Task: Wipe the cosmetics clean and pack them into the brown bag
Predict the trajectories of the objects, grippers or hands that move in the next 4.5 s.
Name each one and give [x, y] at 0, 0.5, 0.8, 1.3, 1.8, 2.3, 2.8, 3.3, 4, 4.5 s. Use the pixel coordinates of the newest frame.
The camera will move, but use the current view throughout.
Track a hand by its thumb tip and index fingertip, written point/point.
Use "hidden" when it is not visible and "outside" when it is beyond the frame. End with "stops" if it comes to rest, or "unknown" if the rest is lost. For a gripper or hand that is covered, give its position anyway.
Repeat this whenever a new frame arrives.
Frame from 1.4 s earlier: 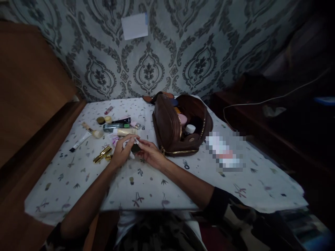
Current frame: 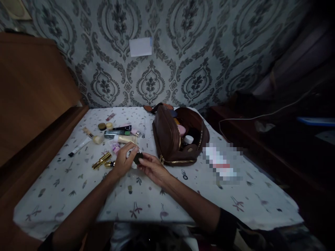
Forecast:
left hand: [138, 146]/[138, 154] [136, 145]/[141, 152] [139, 148]/[144, 154] [136, 146]/[137, 153] [136, 146]/[142, 149] [135, 145]/[137, 152] [132, 142]/[138, 150] [134, 143]/[135, 153] [136, 144]/[141, 150] [141, 154]/[145, 145]
right hand: [138, 160]/[137, 154] [140, 156]/[140, 154] [138, 160]/[138, 153] [137, 162]/[136, 157] [138, 161]/[137, 154] [136, 164]/[137, 156] [139, 159]/[139, 156] [137, 162]/[139, 155] [132, 173]/[135, 160] [141, 157]/[141, 155]

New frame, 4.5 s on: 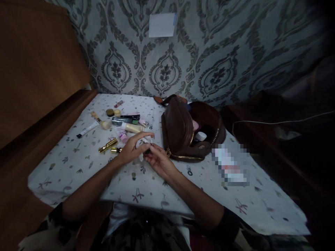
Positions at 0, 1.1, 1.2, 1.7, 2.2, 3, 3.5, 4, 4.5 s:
green jar with dark lid: [147, 150] [146, 148] [146, 147] [148, 146] [149, 149] [191, 151] [236, 127] [213, 126] [198, 131]
white wipe: [142, 146] [141, 148] [141, 146] [141, 145] [141, 146] [158, 155] hidden hidden hidden
left hand: [151, 144]/[155, 136] [144, 140]/[148, 139] [144, 139]/[146, 139] [145, 138]/[145, 141] [146, 135]/[141, 144] [162, 147]/[169, 142] [185, 132]/[200, 127] [182, 132]/[197, 127] [184, 132]/[195, 128]
right hand: [149, 147]/[149, 145] [151, 146]/[147, 149] [152, 146]/[148, 149] [143, 155]/[150, 146] [145, 157]/[149, 140] [190, 162]/[193, 138] [235, 135]/[241, 116] [210, 133]/[207, 125] [194, 137]/[197, 132]

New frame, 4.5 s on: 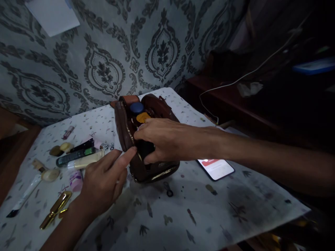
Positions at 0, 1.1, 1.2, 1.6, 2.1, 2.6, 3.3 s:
green jar with dark lid: [145, 148] [149, 156] stops
white wipe: hidden [118, 199] [117, 203] [115, 211] [89, 212] [9, 228] hidden
pair of gold cosmetic tubes: [55, 210] [55, 210] [55, 210] [55, 210] [55, 210] [55, 210] [49, 207]
small gold and black bottle: [63, 213] [63, 213] [63, 213] [63, 213] [63, 213] [63, 213] [81, 193]
left hand: [122, 163]/[135, 149] [119, 176]/[130, 157] [118, 180]/[129, 162] [113, 193]/[121, 180] [93, 204]/[99, 190] [5, 214]/[23, 198] [43, 219]/[49, 199]

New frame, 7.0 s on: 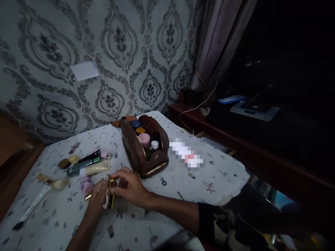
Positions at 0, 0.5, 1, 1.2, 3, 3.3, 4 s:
white wipe: [106, 199] [101, 205] [101, 195] [104, 195] [108, 196] [101, 195] [84, 191]
pair of gold cosmetic tubes: [111, 192] [112, 188] [153, 128] [150, 110] hidden hidden hidden
left hand: [109, 181]/[107, 184] [111, 186]/[108, 197] [103, 178]/[112, 187] [102, 180]/[113, 186] [107, 182]/[115, 186] unknown
right hand: [107, 193]/[108, 180] [111, 189]/[111, 175] [158, 127]/[156, 124] [154, 107]/[153, 105] [130, 119]/[128, 122] [130, 120]/[128, 122] [126, 187]/[138, 188]

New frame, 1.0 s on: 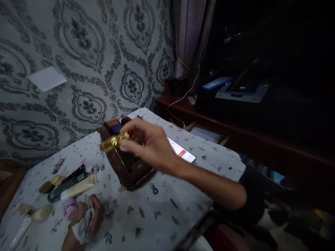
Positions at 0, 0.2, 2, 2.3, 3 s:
white wipe: [83, 223] [85, 223] [91, 222] [81, 223] [55, 228]
pair of gold cosmetic tubes: [114, 142] [118, 115] hidden hidden hidden
right hand: [119, 140]/[117, 136] [123, 112]/[120, 109] [110, 125]/[110, 129] [111, 126]/[110, 128] [96, 220]/[114, 215]

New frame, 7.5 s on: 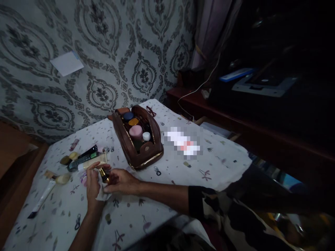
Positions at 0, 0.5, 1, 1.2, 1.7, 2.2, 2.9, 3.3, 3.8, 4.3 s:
small gold and black bottle: [105, 176] [111, 164] [107, 168] [110, 166] [111, 171] [108, 178] [109, 177] [108, 178] [108, 176] [110, 175]
right hand: [103, 193]/[107, 183] [108, 179]/[110, 172] [113, 180]/[109, 174] [112, 180]/[110, 173] [110, 180]/[110, 177] [109, 175]/[112, 176] [107, 180]/[108, 177] [107, 176]/[111, 177] [104, 179]/[108, 176] [108, 178]/[108, 177]

